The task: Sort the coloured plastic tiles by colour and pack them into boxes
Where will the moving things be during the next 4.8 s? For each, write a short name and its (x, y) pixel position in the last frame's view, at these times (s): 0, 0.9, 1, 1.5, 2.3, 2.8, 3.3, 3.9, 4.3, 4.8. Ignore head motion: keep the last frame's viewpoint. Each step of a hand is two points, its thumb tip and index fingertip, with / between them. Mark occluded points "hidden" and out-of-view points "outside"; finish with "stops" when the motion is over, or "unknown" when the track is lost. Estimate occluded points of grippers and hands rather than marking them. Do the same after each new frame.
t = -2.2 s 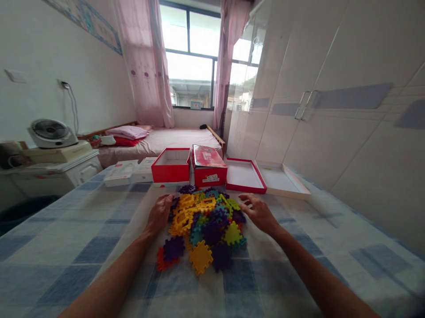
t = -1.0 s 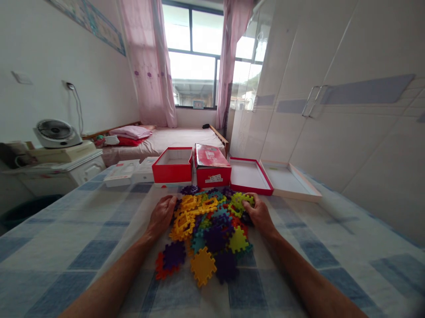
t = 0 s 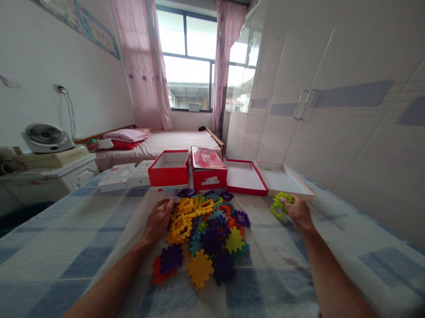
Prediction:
small bunch of lime green tiles: hidden (216, 200) (219, 198) (204, 192) (194, 198) (192, 195) (200, 187) (274, 204) (280, 203) (280, 203)
left hand: (173, 201)/(177, 205) (172, 200)/(178, 206) (172, 200)/(178, 205) (173, 201)/(178, 204) (173, 201)/(178, 204) (173, 201)/(178, 203) (174, 202)/(178, 202) (184, 209)/(180, 200) (181, 208)/(179, 205) (168, 199)/(172, 200)
right hand: (281, 196)/(282, 198) (220, 201)/(222, 202) (226, 200)/(225, 199) (215, 190)/(213, 192) (198, 198)/(203, 200) (196, 197)/(198, 200) (203, 189)/(204, 187) (265, 197)/(264, 193) (197, 194)/(190, 187) (197, 188)/(193, 186)

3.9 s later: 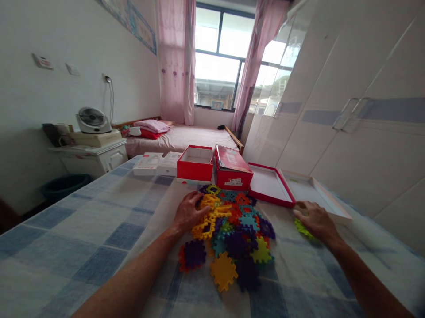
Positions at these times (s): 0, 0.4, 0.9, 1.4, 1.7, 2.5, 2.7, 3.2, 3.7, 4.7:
small bunch of lime green tiles: (307, 221) (316, 221) (316, 221) hidden hidden hidden hidden hidden hidden hidden
lime green and yellow tiles: hidden hidden hidden (212, 203) (209, 203) (204, 200) (205, 199) (251, 192) (297, 209) (298, 220)
left hand: (208, 206)/(204, 196) (205, 204)/(203, 201) (195, 193)/(197, 195) (188, 189)/(192, 194) (186, 188)/(193, 191) (190, 189)/(194, 192) stops
right hand: (294, 211)/(292, 206) (221, 193)/(215, 185) (222, 188)/(217, 184) (218, 202)/(217, 202) (215, 203)/(214, 200) (206, 207)/(211, 203) (212, 201)/(214, 197) (254, 187)/(251, 186) (296, 202)/(290, 202) (297, 217)/(294, 203)

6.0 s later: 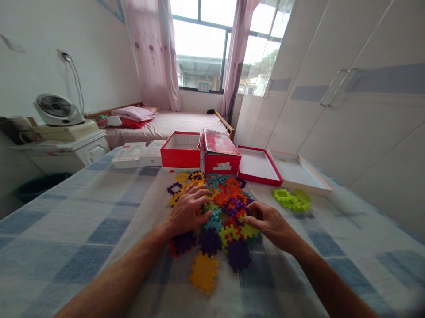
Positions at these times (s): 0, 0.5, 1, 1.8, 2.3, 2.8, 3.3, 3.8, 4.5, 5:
solid lime green tile: (250, 229) (271, 216) (248, 250) (248, 239) (291, 203) (299, 208) (308, 213) stops
lime green window tile: (230, 234) (230, 234) (227, 236) (233, 230) (282, 193) (282, 198) (294, 203) (294, 203) hidden hidden
lime green tile: hidden (207, 206) (207, 206) (207, 206) (207, 206) (207, 206) (201, 203) (202, 196) (276, 183) (288, 197)
left hand: (211, 212)/(212, 208) (202, 197)/(205, 196) (202, 196)/(205, 196) (202, 196)/(205, 196) (202, 197)/(205, 195) (198, 191)/(200, 198) (190, 185)/(195, 190) (190, 184)/(195, 189) (197, 191)/(200, 194) (213, 210)/(220, 204)
right hand: (244, 217)/(248, 216) (261, 202)/(264, 200) (234, 237)/(232, 228) (234, 226)/(235, 224) (285, 186)/(284, 190) (283, 187)/(281, 184) (202, 212)/(206, 203) (209, 198)/(212, 205) (278, 180)/(279, 189) (257, 198)/(253, 198)

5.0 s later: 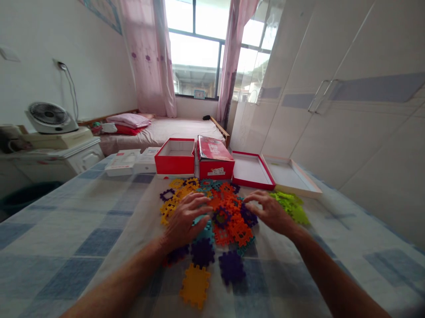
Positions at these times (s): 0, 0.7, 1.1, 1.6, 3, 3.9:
right hand: (249, 204)/(246, 203) (220, 213)/(220, 207) (227, 220)/(223, 209) (221, 220)/(223, 204) (222, 221)/(224, 208) (218, 227)/(222, 215)

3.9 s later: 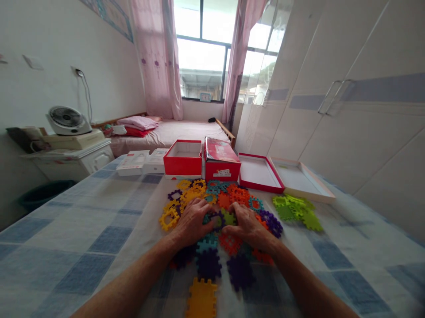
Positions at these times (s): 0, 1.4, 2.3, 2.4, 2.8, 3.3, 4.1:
lime green tile: (228, 216) (297, 207) hidden hidden hidden hidden hidden
bunch of purple tiles: (271, 223) (268, 222) (247, 211) (247, 209) (245, 210) (222, 218) (216, 215)
left hand: (214, 220)/(216, 214) outside/(263, 302) (192, 190)/(194, 186) (188, 191)/(190, 188) (186, 192)/(190, 192) stops
right hand: (226, 229)/(230, 217) (266, 245)/(266, 217) (246, 231)/(242, 217) (251, 213)/(248, 206) (246, 207)/(247, 208) (225, 217)/(227, 213) (215, 214)/(218, 207)

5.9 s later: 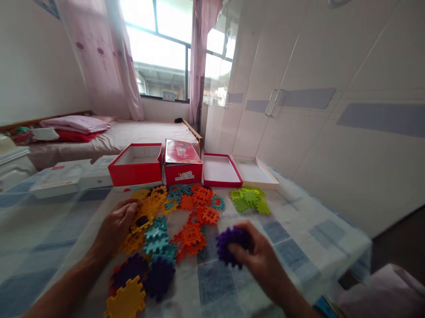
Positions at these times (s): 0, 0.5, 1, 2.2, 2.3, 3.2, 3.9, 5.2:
bunch of purple tiles: (233, 245) (279, 202) (279, 202) (275, 191) (275, 190) (276, 195) stops
solid purple tile: (159, 278) (159, 278) (159, 278) (159, 278) (159, 278) (175, 282) (132, 269) (288, 203)
solid purple tile: (130, 271) (130, 271) (130, 271) (130, 271) (130, 271) (130, 271) (128, 277) (283, 200)
right hand: (234, 244)/(236, 232) (286, 191)/(290, 190) (270, 184)/(266, 184) (276, 196)/(278, 189) (272, 190)/(275, 185) (178, 269)/(176, 267) (138, 271)/(136, 262) (214, 195)/(213, 187)

